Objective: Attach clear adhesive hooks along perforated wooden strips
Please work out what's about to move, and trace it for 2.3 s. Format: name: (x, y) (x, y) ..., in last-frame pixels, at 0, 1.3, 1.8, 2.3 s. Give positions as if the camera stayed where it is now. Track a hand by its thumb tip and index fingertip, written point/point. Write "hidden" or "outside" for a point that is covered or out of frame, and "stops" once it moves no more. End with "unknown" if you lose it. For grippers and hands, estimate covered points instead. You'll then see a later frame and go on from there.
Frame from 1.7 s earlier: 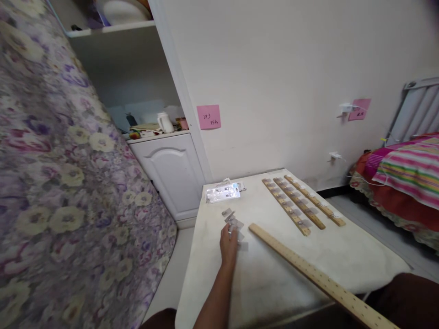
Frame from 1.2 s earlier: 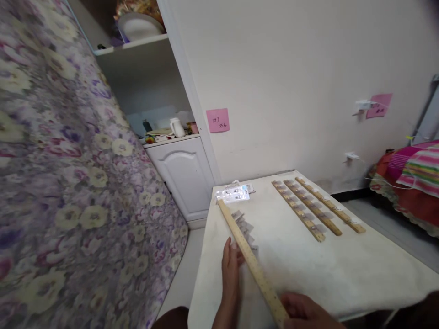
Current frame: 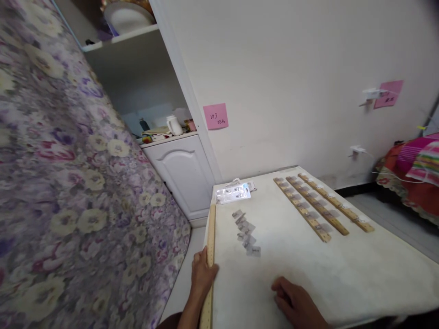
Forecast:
perforated wooden strip: (210, 256) (215, 238) stops
perforated wooden strip: (300, 207) (308, 201) (304, 199) (300, 205)
right hand: (280, 299)/(275, 295) (326, 233)/(332, 234) (317, 229)/(322, 229) (310, 237)/(312, 238)

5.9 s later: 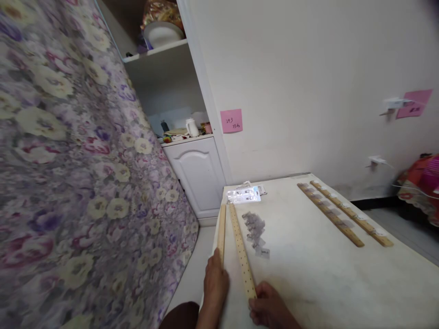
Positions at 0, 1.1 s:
perforated wooden strip: (241, 251) (226, 258)
left hand: (221, 272)/(219, 250) (217, 264)/(218, 255)
right hand: (249, 300)/(259, 299) (227, 318)/(230, 316)

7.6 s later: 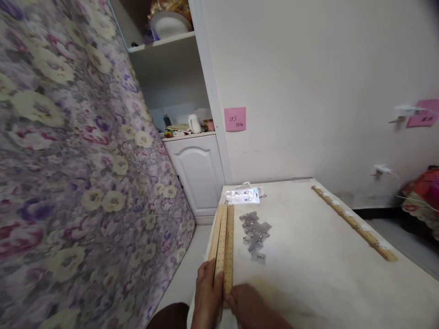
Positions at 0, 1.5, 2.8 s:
perforated wooden strip: (221, 251) (252, 226) (252, 226)
darker perforated wooden strip: (229, 252) (237, 242) (237, 242)
perforated wooden strip: (352, 221) (352, 221) (344, 211)
pile of clear adhesive hooks: (254, 235) (257, 223) (257, 226)
left hand: (218, 272)/(216, 260) (271, 240)/(274, 242) (283, 261)/(286, 248)
right hand: (224, 299)/(230, 317) (329, 287)/(330, 299) (367, 238)/(370, 240)

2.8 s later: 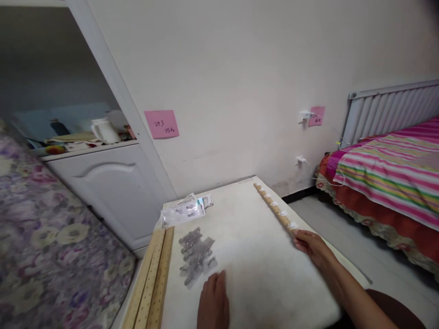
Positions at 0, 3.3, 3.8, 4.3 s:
perforated wooden strip: (276, 210) hidden hidden (190, 307)
pile of clear adhesive hooks: (197, 255) (197, 255) (197, 258) (201, 263)
left hand: (222, 292)/(226, 273) (211, 270)/(202, 260) (213, 288)/(210, 271) outside/(172, 315)

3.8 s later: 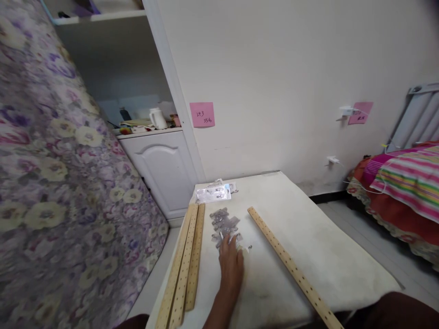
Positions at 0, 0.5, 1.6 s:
perforated wooden strip: hidden (224, 256) (190, 257)
left hand: (239, 251)/(236, 238) (208, 273)/(209, 259) (193, 288)/(191, 275)

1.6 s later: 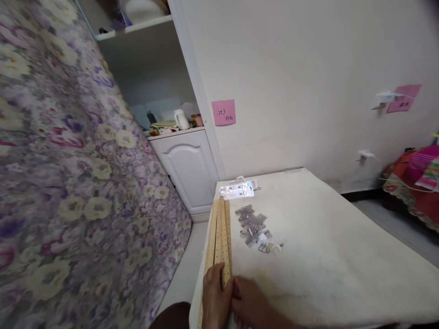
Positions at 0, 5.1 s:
right hand: (228, 301)/(228, 299) (273, 275)/(277, 280)

